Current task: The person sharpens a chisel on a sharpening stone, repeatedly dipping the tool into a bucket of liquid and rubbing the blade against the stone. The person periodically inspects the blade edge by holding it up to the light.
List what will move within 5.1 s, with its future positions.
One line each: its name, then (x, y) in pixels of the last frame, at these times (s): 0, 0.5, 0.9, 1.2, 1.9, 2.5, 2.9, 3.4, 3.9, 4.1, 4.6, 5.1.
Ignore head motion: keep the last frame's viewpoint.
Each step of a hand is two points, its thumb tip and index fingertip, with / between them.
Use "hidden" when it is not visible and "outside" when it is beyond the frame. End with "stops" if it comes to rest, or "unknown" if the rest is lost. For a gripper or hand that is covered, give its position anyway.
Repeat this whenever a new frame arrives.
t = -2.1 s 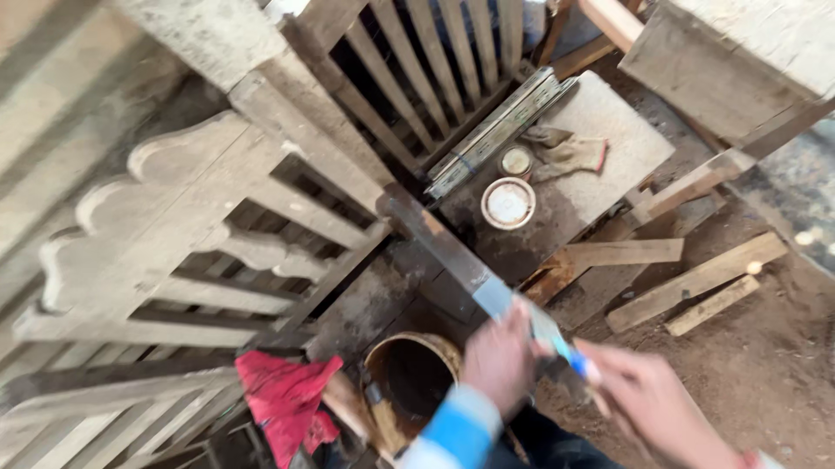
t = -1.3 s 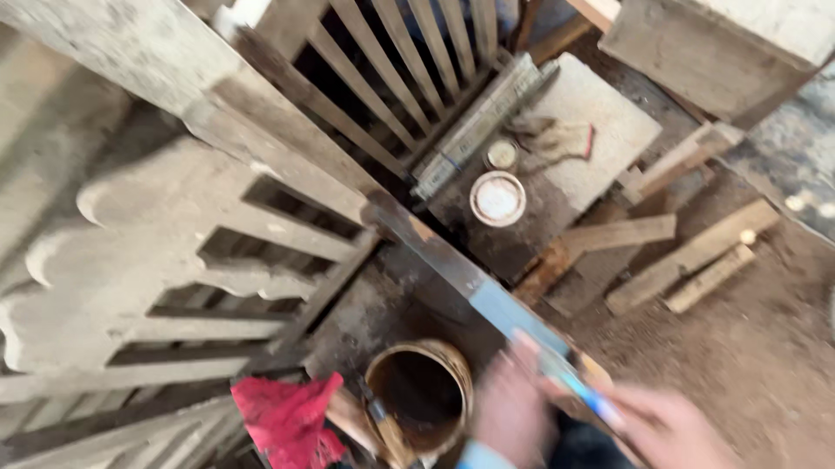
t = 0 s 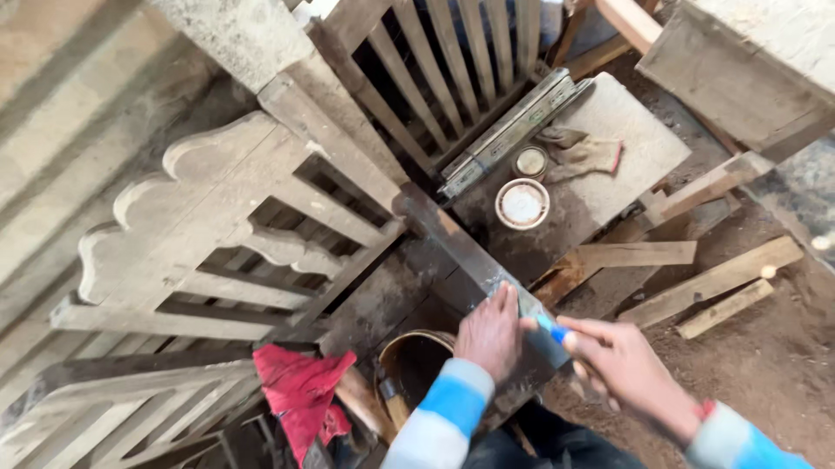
wide chisel with blue collar and wooden handle: (551, 328) (526, 337) (579, 413) (585, 441) (556, 427) (559, 416) (560, 411) (522, 454) outside outside outside (529, 455)
left hand: (528, 332)/(509, 297) (509, 343)/(504, 321) (480, 366)/(489, 352) (479, 410)/(499, 407) (390, 401)/(449, 401) (389, 400)/(433, 381) (364, 409)/(423, 377) (414, 427)/(423, 396) (424, 452)/(432, 412) (440, 459)/(440, 413) outside/(438, 418) (438, 465)/(442, 415)
right hand: (580, 360)/(565, 344) (556, 355)/(539, 339) (624, 433)/(587, 382) (621, 442)/(598, 384) (611, 424)/(579, 378) (587, 432)/(575, 363) (588, 414)/(577, 356) (567, 423)/(523, 431) (553, 432)/(504, 458) (547, 425)/(506, 462) (559, 417)/(513, 443) (563, 408)/(522, 411)

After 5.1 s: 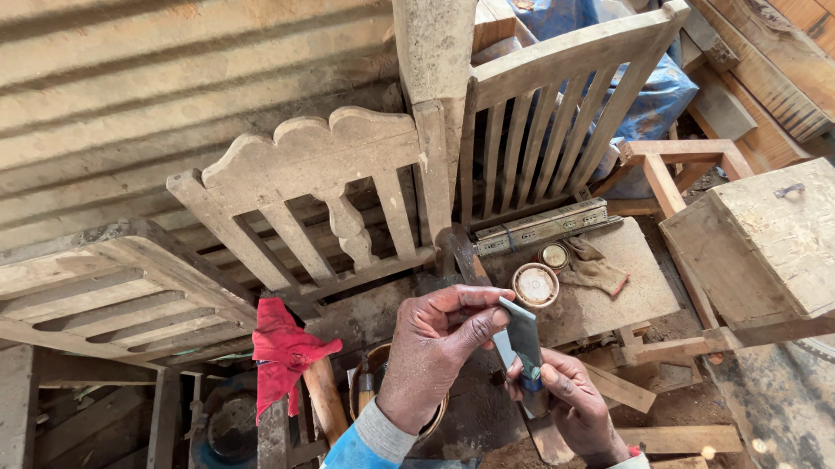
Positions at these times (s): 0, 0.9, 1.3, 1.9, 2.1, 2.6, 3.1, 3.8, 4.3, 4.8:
wide chisel with blue collar and wooden handle: (530, 367) (598, 344) (573, 339) (567, 406) (591, 412) (571, 414) (563, 441) (558, 426) (556, 426) (548, 422)
left hand: (501, 313)/(509, 295) (481, 308)/(493, 289) (460, 304)/(474, 293) (413, 370)/(416, 378) (415, 355)/(422, 366) (551, 407)/(546, 376) (548, 428)/(541, 388) (536, 411)/(538, 380) (530, 403)/(538, 373) (521, 395)/(529, 364)
right hand: (551, 369)/(517, 375) (613, 358)/(627, 330) (584, 348)/(598, 326) (581, 417)/(589, 406) (610, 436)/(617, 416) (589, 444)/(604, 432) outside/(585, 462) (564, 406)/(553, 400) (572, 452)/(562, 433) (567, 452)/(562, 435)

